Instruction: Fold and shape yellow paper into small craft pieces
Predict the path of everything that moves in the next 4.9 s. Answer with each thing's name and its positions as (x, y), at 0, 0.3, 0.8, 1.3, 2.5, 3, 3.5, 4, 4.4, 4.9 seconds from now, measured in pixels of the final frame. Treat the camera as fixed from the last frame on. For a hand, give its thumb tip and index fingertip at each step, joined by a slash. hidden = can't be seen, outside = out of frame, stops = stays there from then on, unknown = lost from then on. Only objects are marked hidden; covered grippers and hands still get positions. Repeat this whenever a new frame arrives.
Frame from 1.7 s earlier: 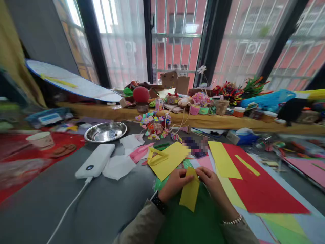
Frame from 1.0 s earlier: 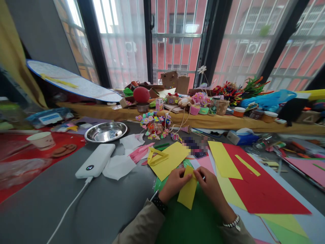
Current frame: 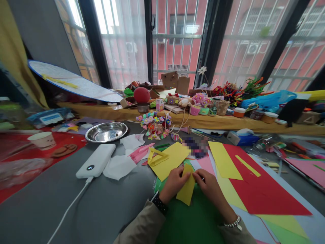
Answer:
small folded yellow paper strip: (187, 186) (189, 185) (194, 167) (190, 159) (190, 160) (192, 161) (195, 161) (195, 162) (192, 159) (191, 160)
left hand: (190, 173)/(189, 178) (191, 174)/(191, 178) (186, 166)/(179, 159) (188, 167)/(190, 170) (188, 167)/(188, 169) (190, 168)/(188, 170) (191, 169)/(189, 172) (194, 175)/(193, 175) (193, 172)/(192, 175) (194, 173)/(194, 178)
right hand: (194, 173)/(195, 180) (195, 171)/(195, 176) (206, 165)/(206, 169) (194, 172)/(190, 174) (194, 175)/(191, 173) (200, 169)/(196, 168) (196, 173)/(196, 175) (196, 172)/(197, 173) (197, 170)/(198, 165) (195, 171)/(194, 175)

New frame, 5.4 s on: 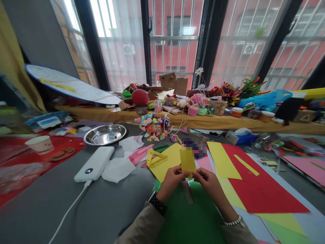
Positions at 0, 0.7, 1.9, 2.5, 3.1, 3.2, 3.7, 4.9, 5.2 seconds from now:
small folded yellow paper strip: (188, 162) (185, 162) (187, 163) (188, 166) (195, 176) (192, 180) (190, 187) (187, 181) (186, 182)
left hand: (190, 172)/(190, 172) (189, 171)/(190, 170) (191, 173)/(192, 172) (192, 174)/(194, 173) (196, 179)/(196, 172) (192, 173)/(193, 170) (191, 173)/(192, 175) (187, 168)/(188, 171) (188, 169)/(189, 170)
right hand: (194, 173)/(194, 178) (189, 176)/(191, 181) (192, 174)/(195, 183) (195, 172)/(197, 184) (196, 171)/(195, 173) (193, 174)/(194, 177) (194, 172)/(194, 172) (195, 176)/(187, 167) (193, 173)/(189, 169)

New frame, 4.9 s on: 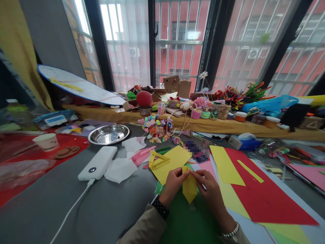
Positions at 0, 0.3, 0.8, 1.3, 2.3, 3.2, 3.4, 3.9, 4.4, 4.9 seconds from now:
small folded yellow paper strip: (189, 185) (188, 186) (190, 187) (190, 188) (189, 185) (189, 185) (189, 185) (189, 185) (193, 180) (192, 166)
left hand: (190, 172)/(190, 175) (191, 172)/(192, 174) (195, 177)/(195, 177) (195, 179)/(191, 170) (194, 178)/(188, 169) (195, 179)/(189, 171) (193, 177)/(187, 169) (192, 175)/(185, 169) (192, 175)/(185, 167) (194, 175)/(193, 172)
right hand: (197, 180)/(190, 171) (196, 177)/(191, 172) (197, 174)/(195, 172) (197, 176)/(193, 176) (196, 176)/(195, 178) (199, 173)/(197, 179) (197, 175)/(198, 182) (196, 175)/(197, 183) (200, 173)/(201, 179) (200, 173)/(202, 175)

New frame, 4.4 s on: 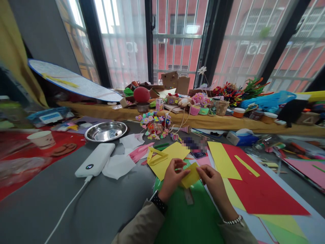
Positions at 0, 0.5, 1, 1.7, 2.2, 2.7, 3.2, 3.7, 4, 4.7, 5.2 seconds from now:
small folded yellow paper strip: (190, 176) (190, 161) (189, 162) (189, 161) (190, 162) (192, 163) (192, 163) (188, 162) (188, 163) (183, 163) (184, 164)
left hand: (190, 170)/(183, 163) (191, 170)/(191, 168) (187, 168)/(183, 172) (187, 166)/(183, 167) (190, 170)/(186, 170) (193, 174)/(191, 171) (193, 173)/(191, 168) (194, 175)/(191, 165) (195, 177)/(192, 166) (189, 168)/(183, 161) (191, 171)/(185, 162)
right hand: (198, 169)/(198, 174) (198, 168)/(199, 171) (192, 172)/(190, 176) (195, 174)/(190, 168) (193, 172)/(191, 174) (196, 170)/(196, 172) (196, 171)/(196, 169) (196, 170)/(196, 172) (196, 169)/(196, 175) (192, 173)/(192, 178) (191, 174)/(194, 180)

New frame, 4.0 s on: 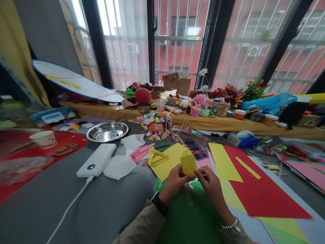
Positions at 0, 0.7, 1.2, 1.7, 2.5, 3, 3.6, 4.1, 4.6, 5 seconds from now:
small folded yellow paper strip: (189, 165) (184, 164) (185, 165) (186, 167) (188, 168) (189, 172) (191, 171) (190, 172) stops
left hand: (196, 179)/(193, 168) (190, 170)/(184, 162) (192, 172)/(185, 163) (192, 173)/(187, 164) (187, 165)/(187, 162) (184, 164)/(184, 164) (184, 166)/(185, 162) (185, 165)/(185, 164) (186, 166)/(185, 165) (188, 169)/(187, 168)
right hand: (197, 171)/(197, 177) (193, 175)/(193, 179) (192, 175)/(195, 181) (194, 173)/(196, 179) (198, 172)/(197, 175) (198, 172)/(198, 172) (200, 171)/(197, 167) (200, 172)/(196, 169) (198, 172)/(195, 167) (196, 172)/(194, 172)

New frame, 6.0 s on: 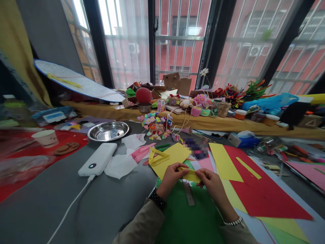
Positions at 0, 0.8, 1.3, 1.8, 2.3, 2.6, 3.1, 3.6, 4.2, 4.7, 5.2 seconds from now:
small folded yellow paper strip: (191, 175) (191, 173) (191, 177) (191, 179) (191, 176) (194, 174) (195, 175) (195, 180) (186, 166) (189, 170) (191, 170)
left hand: (189, 170)/(188, 169) (187, 165)/(187, 167) (190, 172)/(191, 172) (190, 173)/(191, 175) (187, 167)/(187, 170) (187, 167)/(188, 171) (189, 168)/(187, 173) (195, 176)/(195, 179) (188, 167)/(187, 167) (187, 167)/(186, 166) (188, 169)/(189, 164)
right hand: (197, 171)/(195, 174) (199, 168)/(196, 172) (197, 171)/(196, 174) (194, 174)/(193, 176) (197, 171)/(196, 175) (201, 169)/(198, 172) (202, 168)/(200, 173) (197, 171)/(196, 173) (196, 171)/(194, 174) (198, 170)/(195, 170) (199, 169)/(195, 165)

